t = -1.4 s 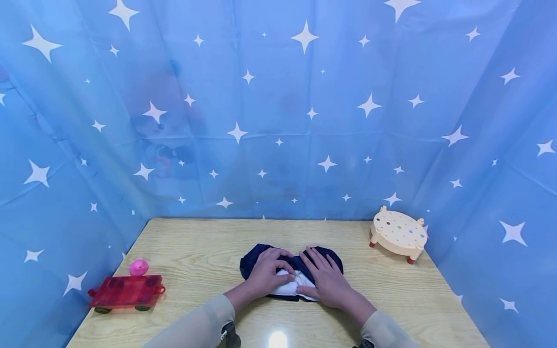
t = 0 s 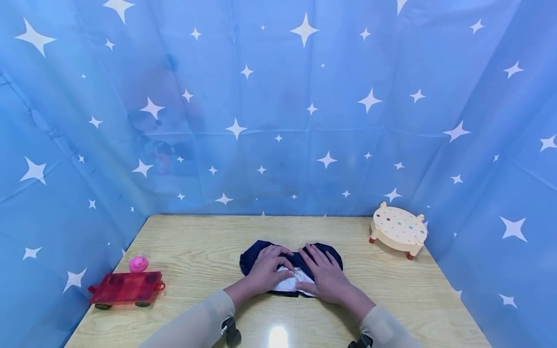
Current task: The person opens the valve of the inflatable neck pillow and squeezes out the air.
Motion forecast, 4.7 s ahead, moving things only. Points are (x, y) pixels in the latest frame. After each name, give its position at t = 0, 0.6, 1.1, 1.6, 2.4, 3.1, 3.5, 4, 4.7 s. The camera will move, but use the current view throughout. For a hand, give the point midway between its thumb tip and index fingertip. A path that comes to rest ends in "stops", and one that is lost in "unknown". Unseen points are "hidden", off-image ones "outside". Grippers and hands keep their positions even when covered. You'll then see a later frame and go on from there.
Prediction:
left hand: (300, 273) (300, 273) (301, 273) (300, 274) (299, 276) (300, 277) (300, 276) (296, 260) unknown

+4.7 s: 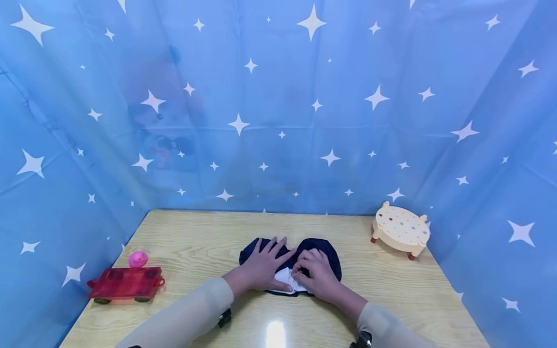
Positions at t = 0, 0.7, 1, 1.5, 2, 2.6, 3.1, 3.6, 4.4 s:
navy inflatable neck pillow: (292, 266) (291, 266) (291, 266) (290, 266) (292, 267) (292, 268) (289, 266) (290, 266) (288, 248)
right hand: (300, 276) (299, 277) (298, 277) (303, 266) (321, 245) (315, 255) (327, 245) (324, 249) (355, 237)

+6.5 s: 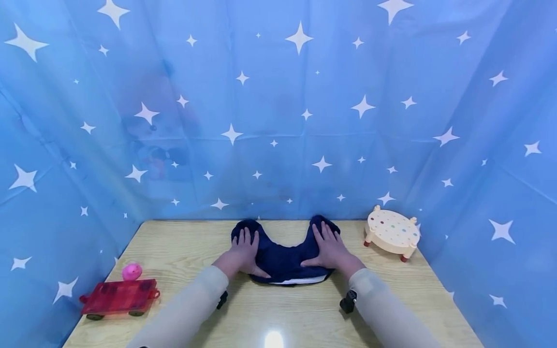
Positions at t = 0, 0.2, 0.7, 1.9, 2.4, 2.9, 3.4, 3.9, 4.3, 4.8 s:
navy inflatable neck pillow: (285, 262) (285, 266) (292, 265) (281, 284) (279, 284) (276, 283) (275, 280) (272, 273) (278, 255) (280, 256)
left hand: (270, 253) (270, 257) (288, 269) (284, 269) (287, 284) (283, 282) (297, 301) (292, 306) (275, 280) (268, 283)
right hand: (314, 244) (316, 250) (327, 230) (320, 283) (322, 291) (303, 323) (302, 241) (308, 243) (325, 271) (313, 276)

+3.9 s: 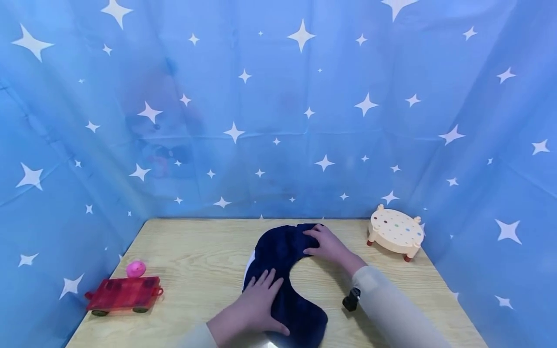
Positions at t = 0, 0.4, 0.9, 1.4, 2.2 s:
navy inflatable neck pillow: (274, 272) (280, 253) (282, 255) (283, 245) (287, 238)
left hand: (294, 305) (278, 278) (270, 281) (272, 264) (275, 255)
right hand: (311, 242) (327, 270) (315, 275) (310, 263) (314, 254)

